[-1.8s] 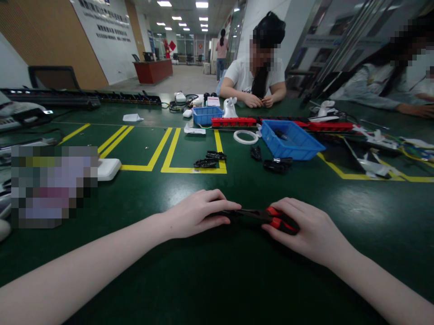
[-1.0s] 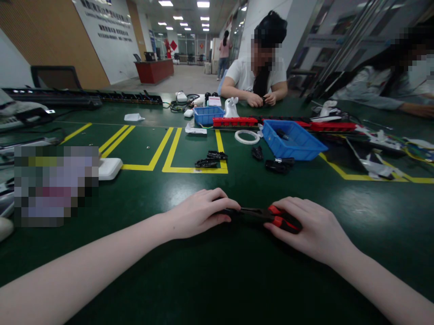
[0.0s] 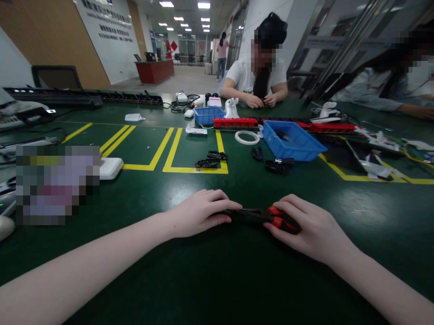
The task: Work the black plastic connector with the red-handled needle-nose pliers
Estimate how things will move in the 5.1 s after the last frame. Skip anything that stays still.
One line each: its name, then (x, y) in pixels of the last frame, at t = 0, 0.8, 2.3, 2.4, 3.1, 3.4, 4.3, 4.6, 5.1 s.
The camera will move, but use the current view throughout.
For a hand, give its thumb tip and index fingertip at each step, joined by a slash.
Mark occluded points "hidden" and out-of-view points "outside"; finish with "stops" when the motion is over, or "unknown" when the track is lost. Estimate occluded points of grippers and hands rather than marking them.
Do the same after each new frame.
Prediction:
red-handled needle-nose pliers: (270, 217) (267, 220) (264, 219) (264, 219) (264, 220) stops
left hand: (227, 217)/(241, 208) (220, 212)/(236, 215) (225, 218)/(229, 219) (224, 218)/(229, 219) (226, 217)/(229, 218) (226, 217)/(229, 217) (226, 215)/(229, 217) (227, 219)/(230, 218) (226, 222)/(228, 221)
right hand: (270, 222)/(272, 211) (268, 225)/(270, 212) (264, 224)/(265, 212) stops

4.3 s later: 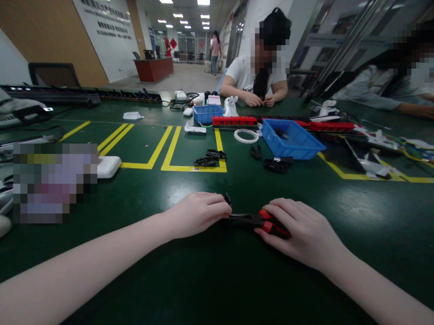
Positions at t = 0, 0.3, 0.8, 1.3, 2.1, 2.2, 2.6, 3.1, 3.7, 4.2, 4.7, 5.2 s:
black plastic connector: (229, 210) (229, 210) (229, 211) (224, 213) (224, 212) (222, 214) (224, 215) (222, 219) (222, 214) stops
left hand: (224, 213)/(227, 216) (225, 217)/(228, 216) (224, 220)/(226, 219) (227, 225)/(228, 219) (228, 221)/(227, 219) (228, 228)/(228, 218) (225, 226)/(237, 207) (227, 230)/(232, 214) (228, 225)/(233, 216) (228, 229)/(230, 217) (228, 227)/(234, 217) (227, 224)/(235, 215)

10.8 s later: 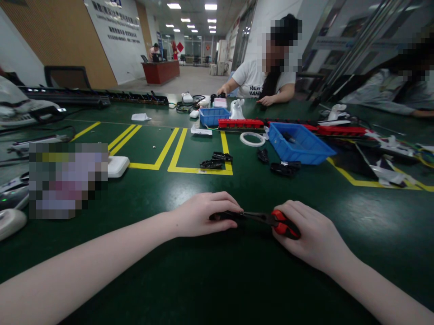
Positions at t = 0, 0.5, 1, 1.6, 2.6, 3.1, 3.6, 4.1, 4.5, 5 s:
left hand: (234, 226)/(244, 215) (235, 228)/(245, 216) (235, 227)/(244, 215) (235, 228)/(245, 216) (234, 235)/(243, 222) (236, 228)/(244, 216) stops

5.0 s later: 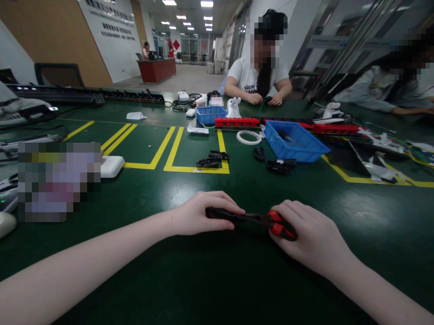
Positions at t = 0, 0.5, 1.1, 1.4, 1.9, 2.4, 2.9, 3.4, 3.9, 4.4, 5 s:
left hand: (232, 227)/(246, 214) (233, 227)/(247, 210) (234, 228)/(246, 213) (234, 225)/(246, 211) (234, 223)/(241, 210) (233, 221)/(241, 209) (234, 221)/(240, 211) (232, 218)/(240, 209) (231, 220)/(240, 208) stops
right hand: (274, 225)/(271, 218) (274, 227)/(270, 221) (274, 226)/(270, 219) (274, 224)/(270, 213) (274, 222)/(271, 213) (275, 223)/(266, 204) (265, 227)/(259, 200) (263, 227)/(252, 199) (262, 227)/(250, 201) stops

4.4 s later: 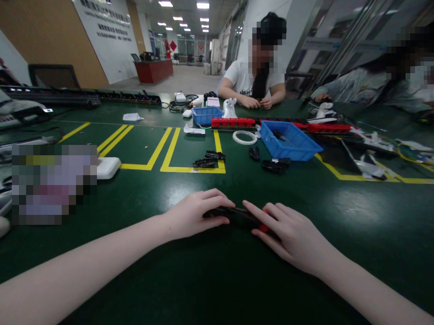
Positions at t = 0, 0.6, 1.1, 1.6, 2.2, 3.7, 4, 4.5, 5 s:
right hand: (257, 227)/(244, 201) (257, 227)/(244, 201) (257, 225)/(246, 198) (258, 226)/(246, 199) (260, 224)/(258, 206) (259, 226)/(262, 217) (258, 227)/(261, 219) (258, 226)/(262, 214) (260, 225)/(262, 213)

